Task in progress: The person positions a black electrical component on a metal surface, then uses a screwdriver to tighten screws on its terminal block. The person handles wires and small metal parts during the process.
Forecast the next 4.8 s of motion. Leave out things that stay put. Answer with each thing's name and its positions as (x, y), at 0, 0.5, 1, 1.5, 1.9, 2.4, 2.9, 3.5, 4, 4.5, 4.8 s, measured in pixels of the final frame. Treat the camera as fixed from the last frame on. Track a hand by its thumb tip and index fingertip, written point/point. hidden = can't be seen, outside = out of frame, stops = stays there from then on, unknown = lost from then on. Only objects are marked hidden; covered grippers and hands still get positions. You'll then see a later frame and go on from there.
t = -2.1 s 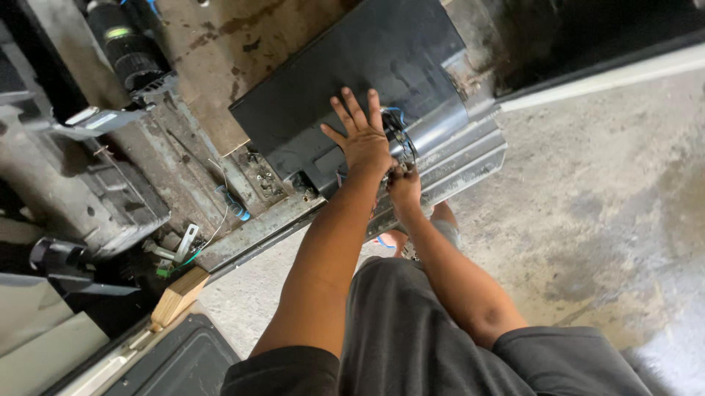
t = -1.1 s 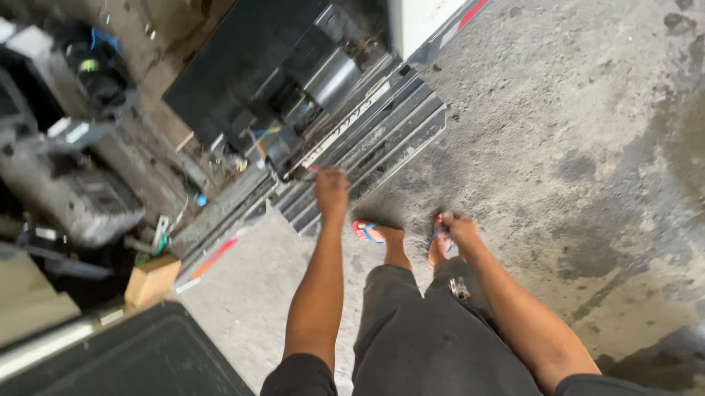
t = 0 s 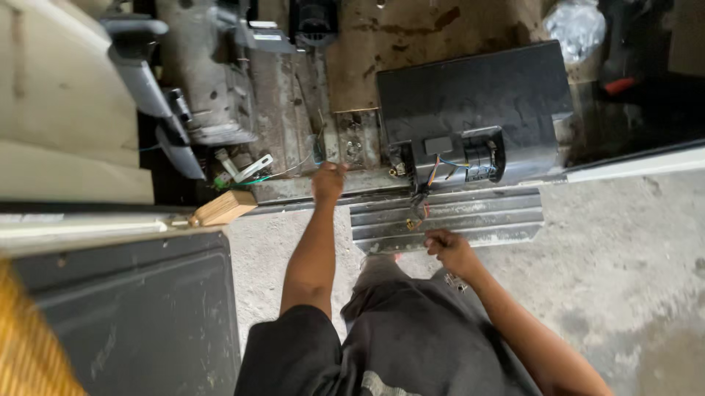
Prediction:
long screwdriver with blue and black handle: (316, 136) (318, 144) (422, 179) (491, 225) (483, 204) (461, 209) (544, 253) (564, 257) (549, 246) (530, 220) (526, 216)
left hand: (351, 159)/(336, 165) (329, 158)/(329, 164) (361, 170)/(366, 165) (363, 157)/(365, 148) (367, 154)/(371, 147) (387, 175)/(388, 174) (461, 191)/(459, 201) (479, 197)/(481, 204) (476, 193)/(476, 201) (470, 183)/(478, 179) (471, 185)/(479, 180)
right hand: (425, 242)/(422, 231) (421, 218)/(420, 213) (412, 204)/(414, 203) (470, 247)/(472, 245) (466, 228)/(468, 224) (479, 244)/(475, 215) (572, 288)/(560, 253) (592, 293)/(580, 260) (575, 270)/(563, 243) (548, 248)/(541, 222) (552, 240)/(542, 214)

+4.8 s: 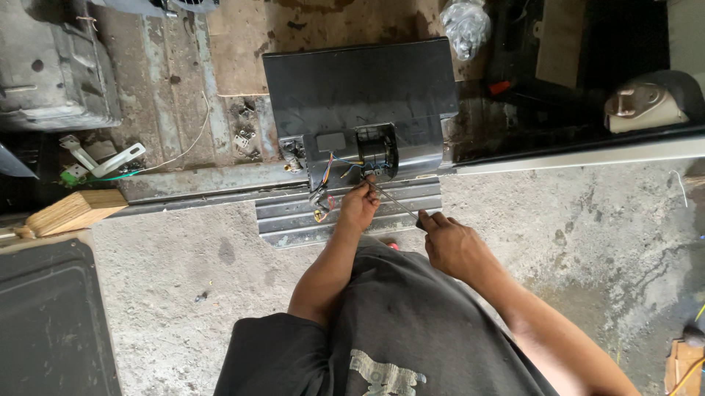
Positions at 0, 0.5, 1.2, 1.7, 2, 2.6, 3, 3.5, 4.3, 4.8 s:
long screwdriver with blue and black handle: (408, 213) (407, 204) (398, 188) (403, 184) (406, 176) (431, 175) (439, 176) (415, 160) (384, 166) (382, 166)
left hand: (369, 176)/(377, 171) (369, 179)/(378, 174) (373, 180)/(377, 176) (372, 181)/(368, 175) (355, 174)/(355, 166) (347, 176)/(345, 172) (343, 177)/(340, 168) (359, 173)/(357, 158) (359, 165)/(355, 157) (357, 167)/(355, 161)
right hand: (430, 235)/(423, 210) (433, 228)/(424, 203) (429, 206)/(418, 190) (441, 201)/(416, 178) (434, 192)/(415, 174) (464, 188)/(440, 165) (472, 190)/(449, 167) (446, 184)/(424, 176) (391, 169)/(391, 160) (387, 171)/(386, 161)

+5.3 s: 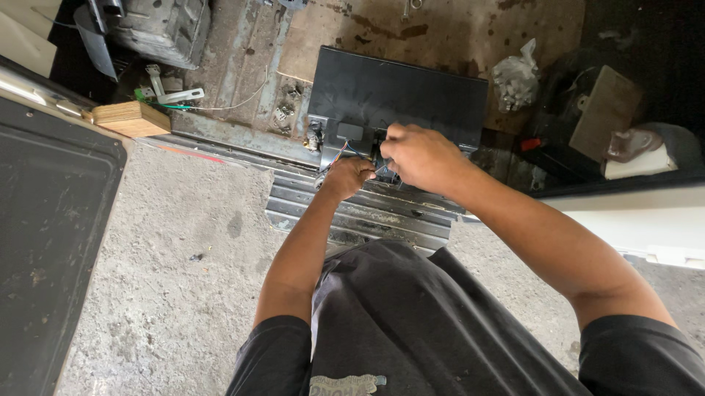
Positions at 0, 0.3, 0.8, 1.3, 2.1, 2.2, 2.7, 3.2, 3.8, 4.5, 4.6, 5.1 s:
long screwdriver with blue and black handle: (386, 163) (382, 167) (387, 170) (371, 175) hidden hidden hidden hidden (373, 163) (374, 165) (377, 158) (378, 171)
left hand: (375, 175)/(374, 169) (375, 177)/(374, 171) (375, 174)/(374, 169) (373, 174)/(371, 168) (377, 159)/(372, 155) (374, 157)/(368, 153) (378, 161)/(375, 155) (374, 160)/(370, 155) (381, 163)/(373, 161) (386, 166)/(375, 167) (386, 166)/(378, 167) (383, 172)/(382, 171)
right hand: (391, 168)/(392, 160) (395, 180)/(395, 177) (397, 178)/(397, 167) (400, 180)/(374, 181) (374, 152)/(378, 119) (381, 165)/(364, 134) (368, 151)/(376, 131) (369, 162)/(355, 127) (369, 148)/(380, 131) (377, 165)/(385, 141) (378, 150)/(396, 136) (386, 175)/(390, 157)

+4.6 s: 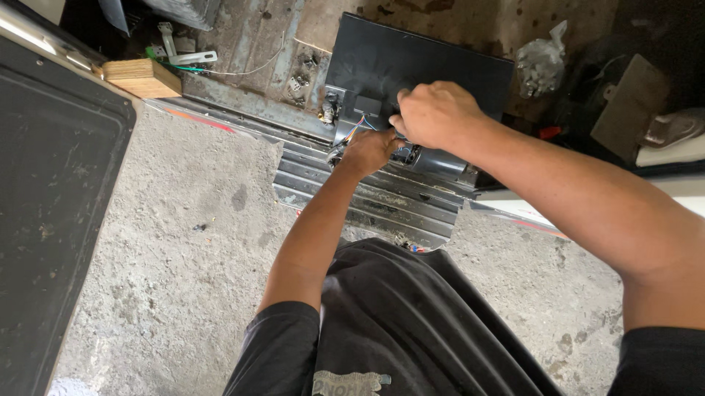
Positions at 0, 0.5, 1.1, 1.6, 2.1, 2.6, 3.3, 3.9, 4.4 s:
right hand: (398, 125)/(418, 111) (405, 151)/(410, 132) (408, 142)/(418, 129) (394, 135)/(407, 126) (406, 142)/(403, 137) (404, 144)/(408, 140) (404, 146)/(401, 137) (404, 142)/(405, 130) (407, 116)/(429, 119)

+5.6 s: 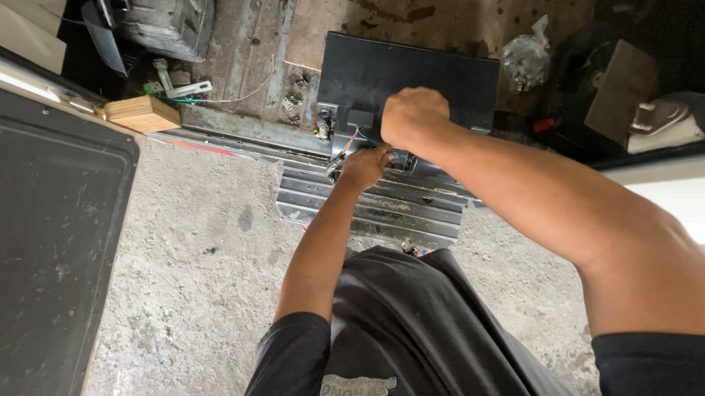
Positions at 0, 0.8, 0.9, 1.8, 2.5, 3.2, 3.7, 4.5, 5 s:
long screwdriver with blue and black handle: (391, 147) (396, 152) (406, 145) (399, 140) (384, 154) (379, 161) (376, 163) (387, 151) (381, 152)
left hand: (392, 155)/(390, 150) (395, 160)/(394, 151) (398, 159)/(395, 153) (337, 165)/(338, 162) (373, 166)/(384, 165) (373, 168)/(378, 167) (372, 168)/(375, 168) (362, 168)/(363, 167) (362, 165)/(366, 165)
right hand: (397, 130)/(401, 124) (414, 143)/(422, 140) (414, 139)/(430, 137) (408, 124)/(417, 132) (400, 154)/(395, 140) (403, 170)/(405, 162) (398, 172)/(400, 164) (393, 143)/(405, 121) (402, 144)/(402, 137)

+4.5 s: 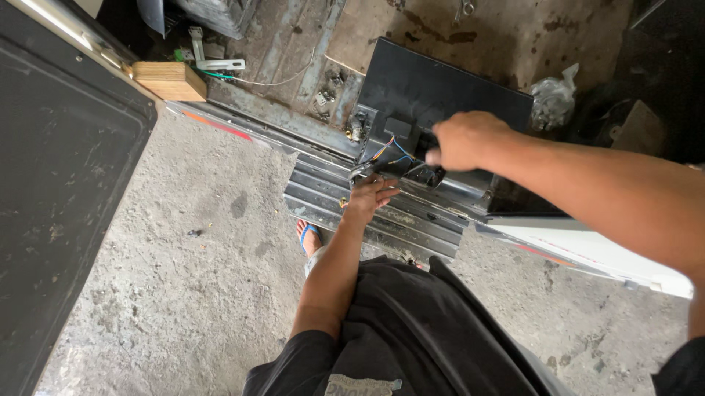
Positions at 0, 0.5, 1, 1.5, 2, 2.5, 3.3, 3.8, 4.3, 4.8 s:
long screwdriver with blue and black handle: (423, 164) (417, 164) (417, 166) (419, 167) (439, 161) (457, 234) (485, 258) (487, 264) (461, 244) (459, 238)
left hand: (384, 175)/(386, 174) (386, 172)/(389, 173) (384, 172)/(389, 168) (384, 172)/(389, 169) (387, 177)/(389, 175) (404, 185)/(400, 193) (412, 199)/(414, 205) (433, 203)/(432, 207) (433, 197)/(433, 200) (436, 196)/(433, 199)
right hand: (432, 157)/(446, 139) (441, 160)/(439, 154) (435, 160)/(425, 147) (442, 161)/(438, 151) (441, 149)/(451, 157) (481, 256)/(485, 241) (509, 287)/(506, 272) (513, 293)/(511, 286) (462, 278)/(468, 261) (461, 273)/(466, 258)

